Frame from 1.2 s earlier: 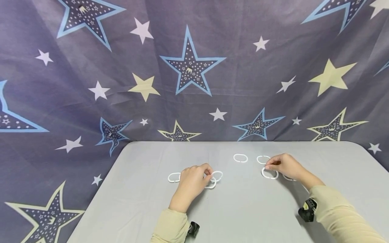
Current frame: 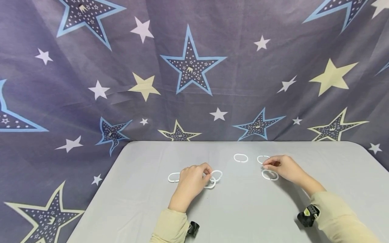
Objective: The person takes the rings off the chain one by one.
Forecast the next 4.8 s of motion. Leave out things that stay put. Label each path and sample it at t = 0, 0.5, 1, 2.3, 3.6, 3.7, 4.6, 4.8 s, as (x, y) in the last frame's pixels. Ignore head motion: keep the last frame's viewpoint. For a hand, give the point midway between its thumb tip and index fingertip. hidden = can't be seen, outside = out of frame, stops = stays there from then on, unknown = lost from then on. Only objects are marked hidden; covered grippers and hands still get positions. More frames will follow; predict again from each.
white plastic ring: (216, 176) (216, 176) (215, 176) (214, 173) (209, 170) (209, 170) (204, 171) (202, 173)
left hand: (207, 173) (207, 173) (207, 173) (205, 172) (201, 168) (201, 168) (196, 167) (196, 167)
right hand: (258, 166) (251, 168) (240, 173) (218, 180) (207, 180) stops

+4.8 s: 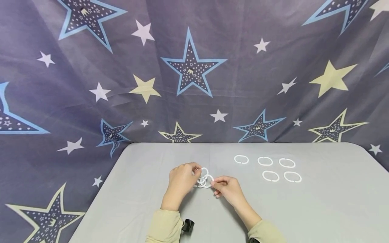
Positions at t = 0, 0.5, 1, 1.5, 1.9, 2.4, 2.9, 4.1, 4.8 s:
white plastic ring: (203, 174) (202, 174) (200, 173) (200, 173) (200, 173) (200, 171) (202, 167) (212, 159) (216, 161)
left hand: (197, 168) (195, 168) (193, 167) (192, 168) (192, 168) (193, 165) (194, 162) (204, 154) (212, 155)

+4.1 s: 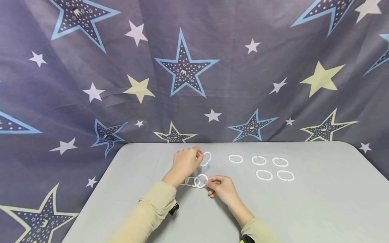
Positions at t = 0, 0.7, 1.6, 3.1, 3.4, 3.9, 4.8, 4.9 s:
white plastic ring: (205, 159) (210, 160) (214, 156) (217, 157) stops
chain of white rings: (185, 181) (186, 181) (193, 182) (180, 179) (181, 180) (189, 182) (183, 180) (183, 180)
left hand: (198, 154) (206, 154) (211, 151) (214, 152) (213, 149) (210, 149) (195, 164) (194, 167)

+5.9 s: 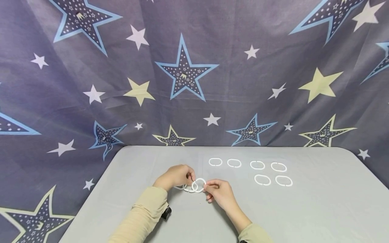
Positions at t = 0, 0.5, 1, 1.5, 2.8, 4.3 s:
left hand: (188, 183) (190, 179) (192, 177) (191, 174) (186, 173) (186, 174)

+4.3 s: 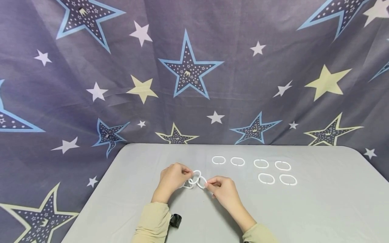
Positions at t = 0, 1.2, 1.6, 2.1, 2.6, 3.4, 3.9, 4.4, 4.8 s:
white plastic ring: (202, 182) (209, 177) (213, 176) (217, 174) (221, 173) (231, 171) (234, 170) (237, 172) (239, 171)
left hand: (189, 173) (185, 169) (185, 169) (184, 168) stops
right hand: (201, 184) (210, 176) (213, 174) (217, 173) (221, 171) (231, 168) (233, 166) (235, 166) (236, 164)

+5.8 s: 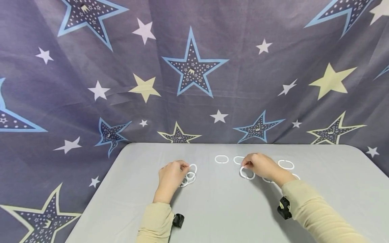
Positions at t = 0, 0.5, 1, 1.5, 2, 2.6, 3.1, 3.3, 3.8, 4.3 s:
right hand: (240, 166) (237, 170) (236, 170) (234, 169) (226, 169) (218, 172) (211, 174) (208, 175) (201, 176) (196, 176)

